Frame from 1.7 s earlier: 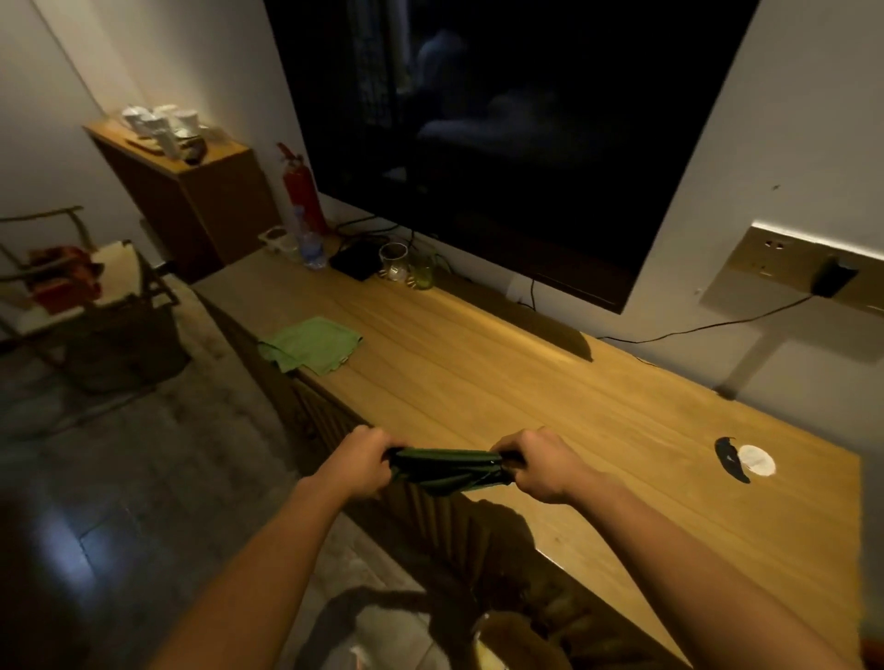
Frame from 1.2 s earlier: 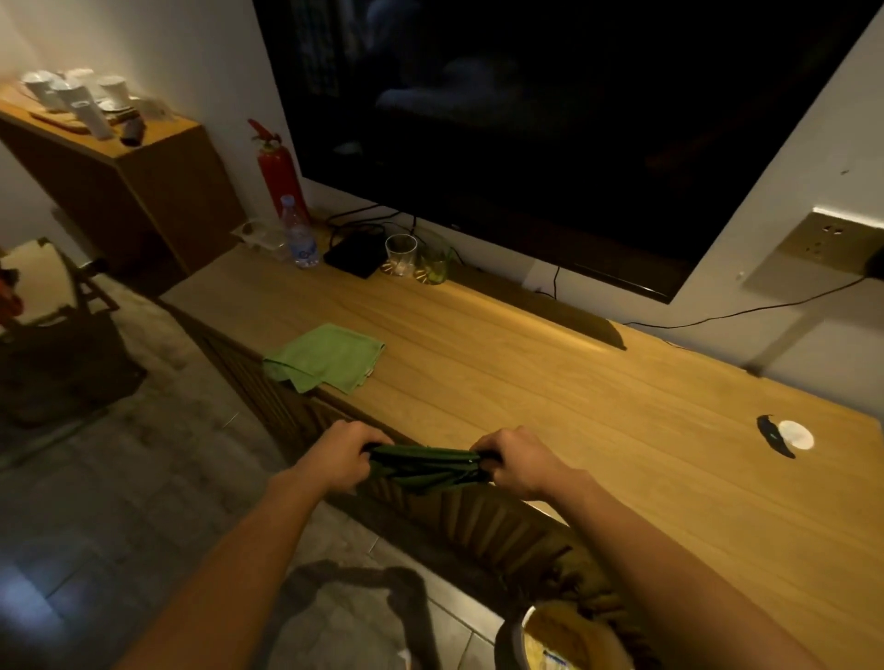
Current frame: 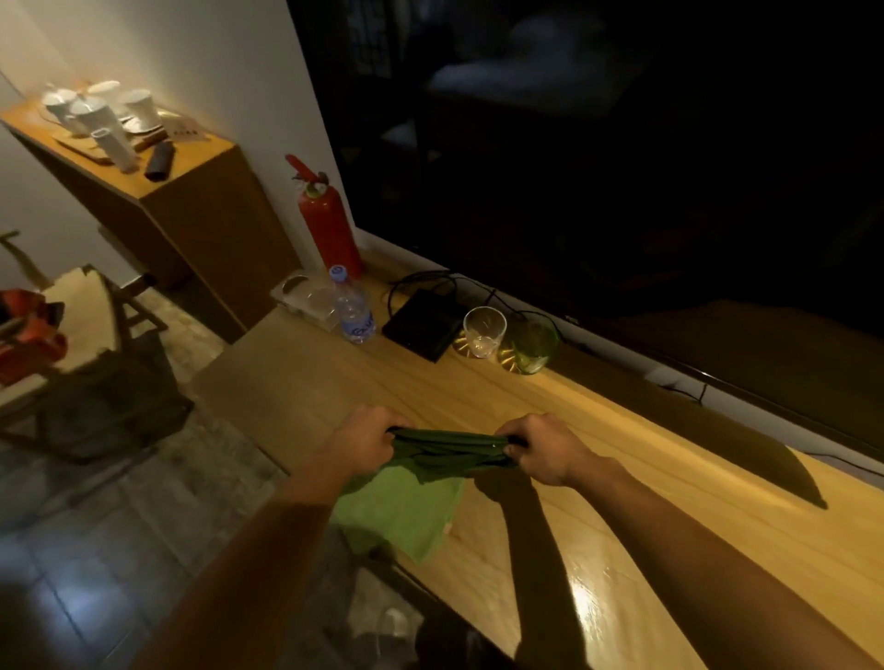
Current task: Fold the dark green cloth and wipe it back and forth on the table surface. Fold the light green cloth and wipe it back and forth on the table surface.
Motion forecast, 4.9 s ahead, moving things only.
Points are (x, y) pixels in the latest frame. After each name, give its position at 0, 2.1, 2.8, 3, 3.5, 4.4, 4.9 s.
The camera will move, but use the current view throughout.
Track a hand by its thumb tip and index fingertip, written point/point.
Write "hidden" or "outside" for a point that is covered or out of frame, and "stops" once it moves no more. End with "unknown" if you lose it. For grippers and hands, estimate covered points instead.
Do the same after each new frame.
dark green cloth: (450, 452) (444, 404) stops
light green cloth: (398, 508) outside (621, 667) (488, 547) (399, 433) outside outside
left hand: (383, 437)/(414, 431) outside (571, 659)/(617, 626) (455, 557)/(485, 520) (379, 480)/(384, 429) outside outside
right hand: (508, 447)/(492, 446) outside outside/(633, 652) (515, 555)/(499, 531) (425, 450)/(411, 432) outside outside

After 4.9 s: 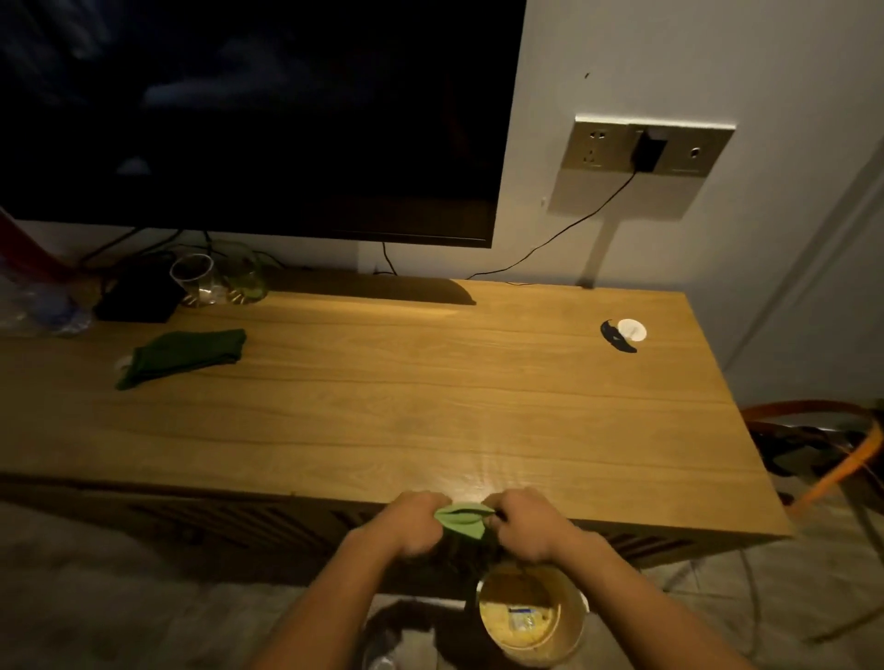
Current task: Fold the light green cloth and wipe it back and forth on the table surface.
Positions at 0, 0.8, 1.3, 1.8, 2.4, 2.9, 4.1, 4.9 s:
light green cloth: (464, 519) (391, 459) (400, 343) (417, 289) (441, 398) (454, 465) (466, 295) (498, 470)
left hand: (434, 524)/(455, 517) (373, 475)/(368, 470) (387, 350)/(380, 325) (401, 301)/(403, 305) (421, 405)/(422, 377) (429, 482)/(429, 461) (453, 301)/(452, 303) (478, 489)/(470, 449)
right hand: (487, 517)/(482, 521) (377, 479)/(396, 446) (394, 351)/(408, 328) (409, 295)/(421, 284) (432, 406)/(444, 378) (440, 483)/(455, 447) (462, 299)/(470, 283) (486, 487)/(500, 451)

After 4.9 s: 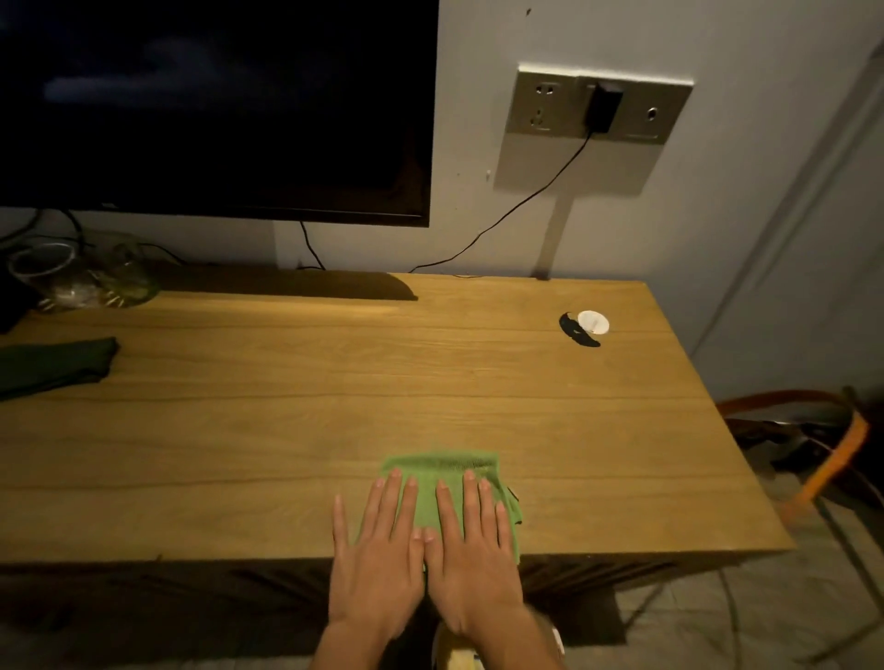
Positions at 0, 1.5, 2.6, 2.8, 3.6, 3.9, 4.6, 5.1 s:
light green cloth: (445, 500) (452, 291) (518, 484) (512, 434) (495, 288) (503, 309) (595, 514) (590, 473)
left hand: (419, 528)/(408, 474) (441, 296)/(434, 276) (497, 511)/(480, 463) (491, 449)/(478, 410) (484, 287)/(476, 267) (489, 314)/(481, 291) (577, 546)/(554, 490) (569, 488)/(552, 443)
right hand: (430, 524)/(447, 475) (451, 298)/(458, 279) (507, 507)/(516, 462) (502, 446)/(510, 410) (493, 288)/(499, 272) (499, 316)/(505, 296) (584, 540)/(594, 493) (580, 487)/(586, 446)

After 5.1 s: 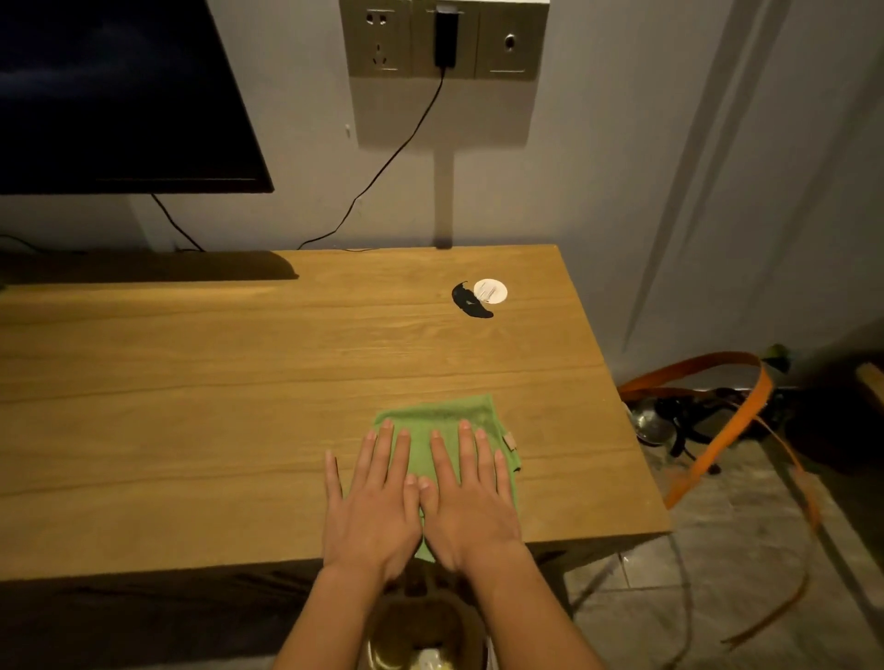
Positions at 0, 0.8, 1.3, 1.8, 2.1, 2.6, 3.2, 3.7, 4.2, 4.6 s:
light green cloth: (439, 456) (439, 262) (443, 282) (474, 416) (505, 495) (520, 400) (508, 271) (508, 263) (532, 348) (587, 483)
left hand: (410, 473)/(400, 424) (423, 258)/(415, 238) (426, 284)/(420, 262) (452, 438)/(441, 396) (490, 537)/(473, 477) (496, 411)/(485, 370) (489, 270)/(481, 250) (492, 261)/(485, 241) (514, 362)/(504, 328) (579, 543)/(549, 503)
right hand: (427, 471)/(440, 426) (435, 260)/(442, 241) (438, 284)/(445, 262) (468, 434)/(477, 394) (498, 528)/(513, 474) (510, 411)/(520, 373) (499, 273)/(507, 251) (503, 263)/(509, 243) (529, 362)/(536, 329) (596, 539)/(590, 502)

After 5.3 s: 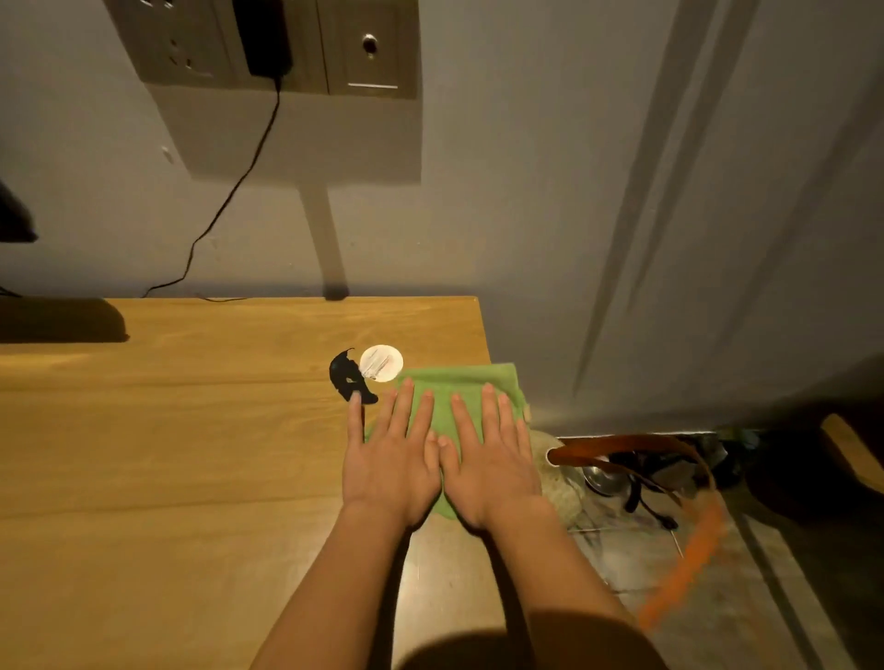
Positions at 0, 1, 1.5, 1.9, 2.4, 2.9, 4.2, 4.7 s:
light green cloth: (450, 420) (450, 399) outside outside outside hidden outside outside
left hand: (431, 430)/(424, 384) (439, 411)/(431, 369) outside/(443, 652) outside outside unknown
right hand: (447, 430)/(461, 386) (455, 412)/(468, 373) outside/(480, 615) outside outside unknown

